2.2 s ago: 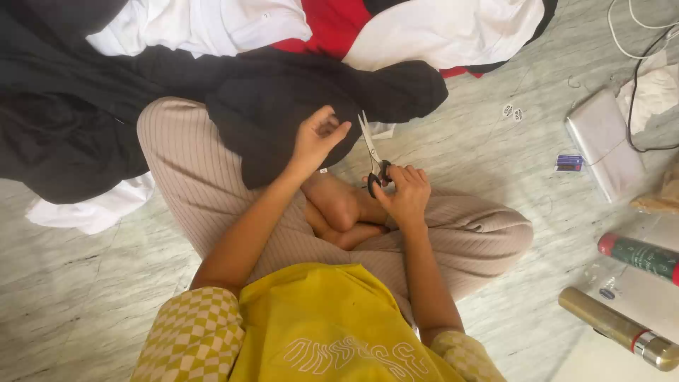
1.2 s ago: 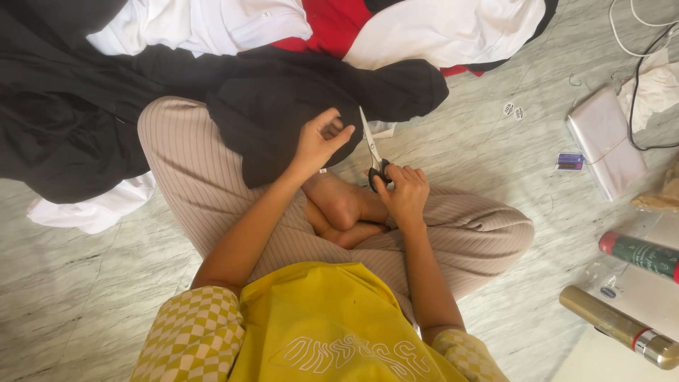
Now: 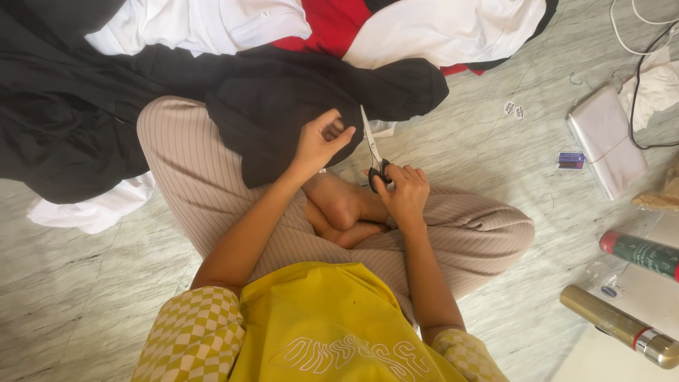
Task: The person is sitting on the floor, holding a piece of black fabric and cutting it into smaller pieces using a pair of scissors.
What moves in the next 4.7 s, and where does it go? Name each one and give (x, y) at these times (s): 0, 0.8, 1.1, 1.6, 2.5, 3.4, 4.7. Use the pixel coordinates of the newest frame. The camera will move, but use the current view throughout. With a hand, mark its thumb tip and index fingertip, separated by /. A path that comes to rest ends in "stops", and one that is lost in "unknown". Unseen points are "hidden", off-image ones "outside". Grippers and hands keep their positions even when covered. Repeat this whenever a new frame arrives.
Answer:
left hand: (352, 133)/(347, 122) (346, 125)/(345, 128) (347, 127)/(344, 127) (348, 127)/(339, 115) (350, 129)/(339, 108) (352, 133)/(342, 111) (354, 140)/(344, 109)

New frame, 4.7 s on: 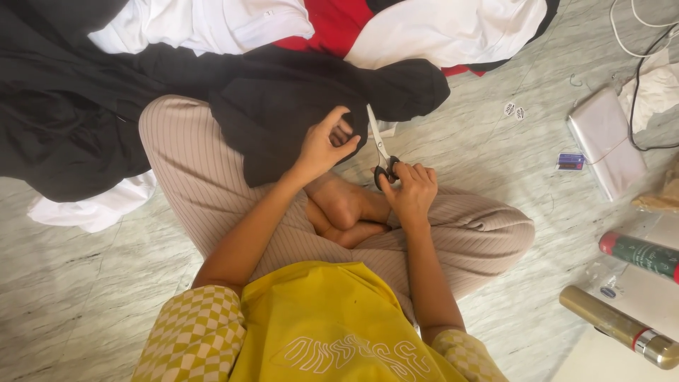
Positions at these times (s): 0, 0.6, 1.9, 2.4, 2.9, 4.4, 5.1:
black-handled scissors: (382, 152) (394, 144) (496, 124) (584, 161) (512, 143) (367, 100) (367, 99)
black fabric garment: (302, 104) (310, 109) hidden hidden hidden (327, 48) (328, 69)
left hand: (358, 141)/(348, 110) (347, 162)/(346, 144) unknown
right hand: (378, 171)/(393, 175) (390, 166)/(401, 170) (474, 141)/(474, 153) (554, 164)/(522, 179) (485, 152)/(468, 158) (364, 118)/(384, 122) (363, 112)/(381, 119)

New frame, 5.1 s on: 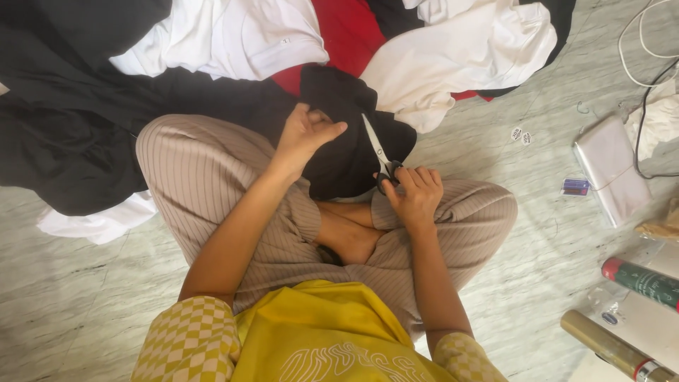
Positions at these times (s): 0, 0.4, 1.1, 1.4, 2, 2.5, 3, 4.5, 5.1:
left hand: (343, 127)/(320, 112) (343, 128)/(322, 112) (345, 130)/(328, 114) (345, 129)/(335, 116) (346, 127)/(339, 116) (345, 126)/(338, 115) (346, 129)/(340, 115) (343, 125)/(335, 122) (347, 129)/(337, 123)

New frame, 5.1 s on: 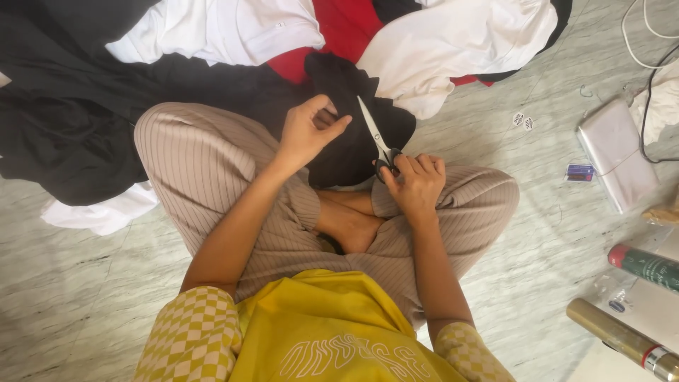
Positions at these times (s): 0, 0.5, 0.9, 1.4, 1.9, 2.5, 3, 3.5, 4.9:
left hand: (347, 120)/(336, 114) (349, 122)/(337, 117) (346, 115)/(337, 115) (347, 118)/(335, 116) (346, 111)/(337, 108) (349, 119)/(339, 99) (348, 117)/(339, 99) (346, 114)/(339, 113) (352, 125)/(334, 86)

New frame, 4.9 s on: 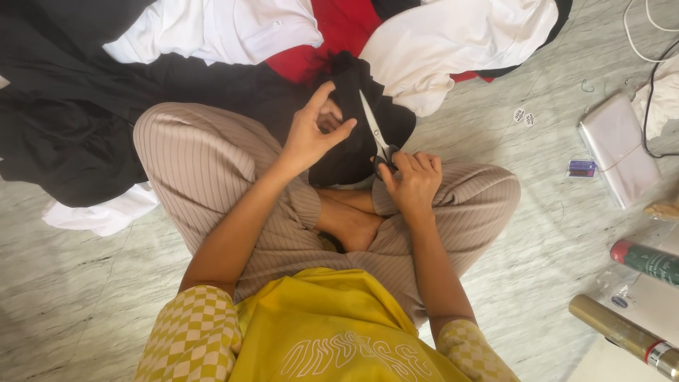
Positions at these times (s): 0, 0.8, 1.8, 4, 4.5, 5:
black-handled scissors: (380, 140) (376, 146) (382, 142) (428, 169) (452, 135) (454, 107)
black fabric garment: (354, 125) (349, 125) (353, 124) (391, 187) (372, 182) (384, 174)
left hand: (351, 125)/(333, 85) (342, 107)/(341, 105) (355, 128)/(335, 86) (376, 186)/(372, 191) (374, 193)/(363, 184) (377, 165)/(370, 160)
right hand: (377, 159)/(392, 164) (375, 161)/(391, 167) (378, 160)/(394, 166) (413, 183)/(430, 176) (454, 138)/(465, 129) (441, 130)/(451, 140)

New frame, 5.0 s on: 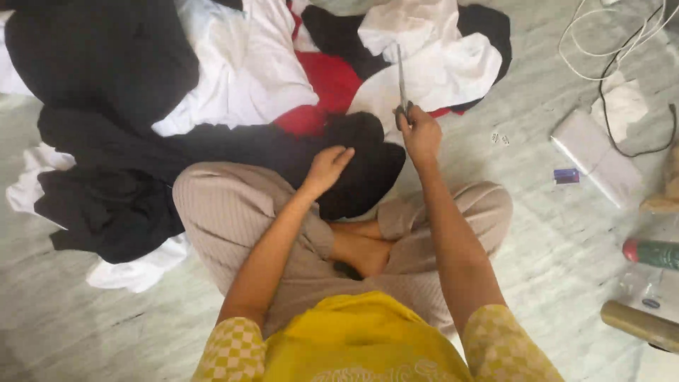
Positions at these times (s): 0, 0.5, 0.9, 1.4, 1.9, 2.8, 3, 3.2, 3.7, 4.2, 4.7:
black-handled scissors: (403, 98) (407, 158) (387, 164) (369, 178) (370, 171) (372, 177) (370, 183) (374, 178) (368, 183) (370, 179) (372, 179)
black fabric garment: (359, 161) (334, 157) (331, 152) (328, 144) (328, 146) (324, 150) (333, 148) stops
left hand: (350, 152)/(346, 154) (336, 186)/(299, 130) (349, 150)/(339, 146) (337, 149)/(337, 147) (340, 153)/(337, 140) (334, 149)/(322, 133) stops
right hand: (399, 118)/(408, 125) (399, 172)/(395, 182) (380, 179)/(381, 180) (376, 191)/(392, 184) (370, 187)/(383, 167) (370, 193)/(383, 184) (367, 199)/(386, 192) (372, 194)/(386, 187) stops

